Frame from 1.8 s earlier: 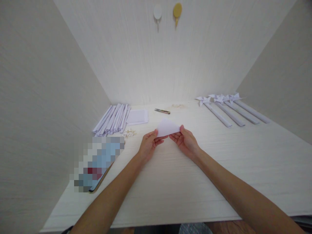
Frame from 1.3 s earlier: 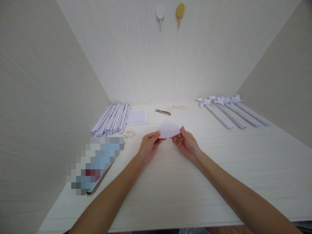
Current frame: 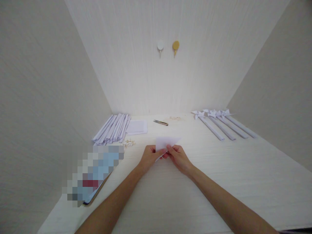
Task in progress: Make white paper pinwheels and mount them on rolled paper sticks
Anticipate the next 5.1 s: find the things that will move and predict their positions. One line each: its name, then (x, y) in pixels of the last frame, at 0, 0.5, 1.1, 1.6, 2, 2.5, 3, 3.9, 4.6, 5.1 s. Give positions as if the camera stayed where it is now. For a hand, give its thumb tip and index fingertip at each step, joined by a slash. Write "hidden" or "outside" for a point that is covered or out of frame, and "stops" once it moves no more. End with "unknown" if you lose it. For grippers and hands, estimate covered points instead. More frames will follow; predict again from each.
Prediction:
white paper square: (164, 144) (166, 145) (163, 143) (167, 142) (163, 139) (157, 140) (158, 141) (156, 141) (167, 136) (162, 143)
left hand: (167, 149)/(168, 155) (169, 152)/(168, 157) (166, 150)/(166, 157) (166, 149)/(162, 156) (154, 140)/(150, 146) (163, 144)/(162, 153) (147, 137)/(146, 143) (160, 142)/(152, 157) (125, 131)/(125, 145) (152, 139)/(148, 156)
right hand: (167, 144)/(165, 155) (175, 138)/(172, 145) (188, 130)/(184, 131) (178, 136)/(181, 144) (174, 140)/(178, 147) (164, 148)/(168, 155) (167, 148)/(171, 154) (165, 149)/(169, 156) (175, 143)/(179, 149) (172, 145)/(177, 152)

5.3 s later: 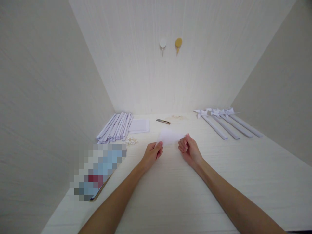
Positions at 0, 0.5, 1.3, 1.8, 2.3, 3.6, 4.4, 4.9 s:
white paper square: (170, 136) (174, 141) (170, 139) (170, 143) (167, 140) (172, 143) (169, 151) (168, 150)
left hand: (163, 141)/(160, 154) (170, 147)/(163, 160) (157, 139)/(150, 151) (169, 151)/(165, 163) (161, 140)/(160, 154) (153, 136)/(163, 143) (165, 145)/(165, 147) (163, 142)/(163, 147)
right hand: (185, 134)/(186, 147) (176, 139)/(183, 147) (181, 137)/(187, 150) (178, 141)/(186, 154) (175, 141)/(181, 154) (175, 142)/(181, 147) (174, 142)/(180, 146) (173, 141)/(177, 145)

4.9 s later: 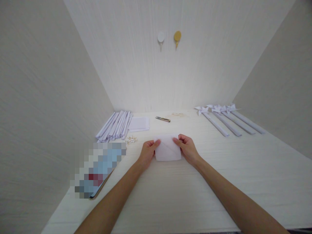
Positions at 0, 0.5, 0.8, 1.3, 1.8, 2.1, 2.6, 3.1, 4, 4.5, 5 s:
white paper square: (168, 148) (162, 148) (162, 144) (163, 148) (157, 145) (158, 145) (160, 149) (162, 151) (165, 150) (164, 148) (162, 144)
left hand: (163, 140)/(163, 145) (159, 138)/(158, 141) (155, 137)/(156, 140) (158, 138)/(157, 142) (150, 134)/(149, 138) (153, 137)/(150, 137) (152, 135)/(151, 141) (165, 146)/(165, 150) (168, 149)/(169, 149) (163, 143)/(162, 147) (159, 139)/(159, 142)
right hand: (172, 139)/(177, 143) (174, 150)/(159, 147) (173, 141)/(168, 139) (166, 155)/(166, 154) (165, 159)/(173, 158) (178, 143)/(170, 141) (166, 157)/(161, 158) (164, 154)/(166, 155) (165, 149)/(169, 153) (168, 145)/(172, 137) (172, 139)/(174, 140)

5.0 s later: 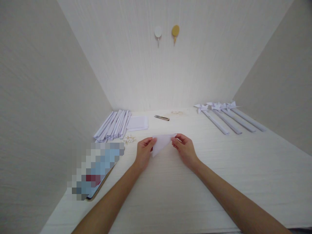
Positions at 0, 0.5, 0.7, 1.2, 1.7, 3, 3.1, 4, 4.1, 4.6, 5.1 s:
white paper square: (160, 143) (165, 145) (165, 145) (166, 145) (166, 145) (166, 145) (164, 144) (157, 143) stops
left hand: (158, 139)/(157, 142) (163, 142)/(161, 146) (164, 143)/(161, 147) (164, 142)/(160, 147) (163, 142)/(160, 146) (163, 143)/(159, 147) (161, 142)/(157, 146) (156, 142)/(160, 139) (155, 141)/(156, 144) (143, 131)/(153, 132) (147, 134)/(151, 134)
right hand: (170, 138)/(172, 139) (175, 136)/(174, 135) (175, 135)/(175, 135) (177, 134)/(176, 134) (177, 134)/(177, 135) (180, 132)/(177, 137) (182, 131)/(177, 135) (172, 143)/(174, 141) (175, 140)/(176, 140) (173, 139)/(176, 142) (172, 140)/(175, 142)

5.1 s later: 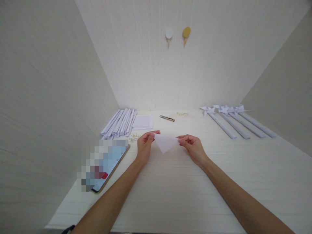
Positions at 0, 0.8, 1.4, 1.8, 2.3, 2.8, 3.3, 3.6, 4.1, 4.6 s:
white paper square: (165, 142) (164, 143) (164, 143) (164, 143) (163, 143) (163, 143) (164, 143) (166, 143) (171, 143) (169, 142)
right hand: (178, 140)/(181, 143) (177, 141)/(180, 143) (177, 142)/(179, 143) (177, 142)/(180, 143) (177, 143)/(179, 144) (176, 143)/(179, 144) (177, 142)/(180, 144) (178, 139)/(181, 141) (182, 134)/(177, 137) (182, 135)/(176, 135)

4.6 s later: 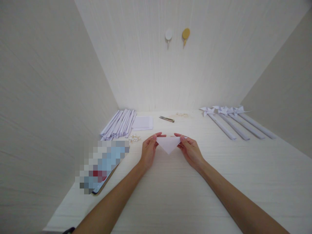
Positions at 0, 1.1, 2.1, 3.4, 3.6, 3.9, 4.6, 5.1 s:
white paper square: (169, 144) (168, 144) (170, 144) (170, 148) (170, 151) (170, 150) (174, 155) (174, 154)
left hand: (157, 135)/(161, 134) (156, 135)/(161, 133) (157, 134)/(163, 135) (158, 136)/(163, 140) (159, 137)/(164, 142) (160, 136)/(163, 141) (171, 147)/(170, 156) (171, 147)/(168, 157)
right hand: (181, 136)/(175, 136) (180, 136)/(175, 135) (182, 136)/(176, 136) (181, 137)/(177, 141) (181, 139)/(178, 143) (181, 138)/(177, 142) (178, 139)/(173, 144) (179, 138)/(180, 149)

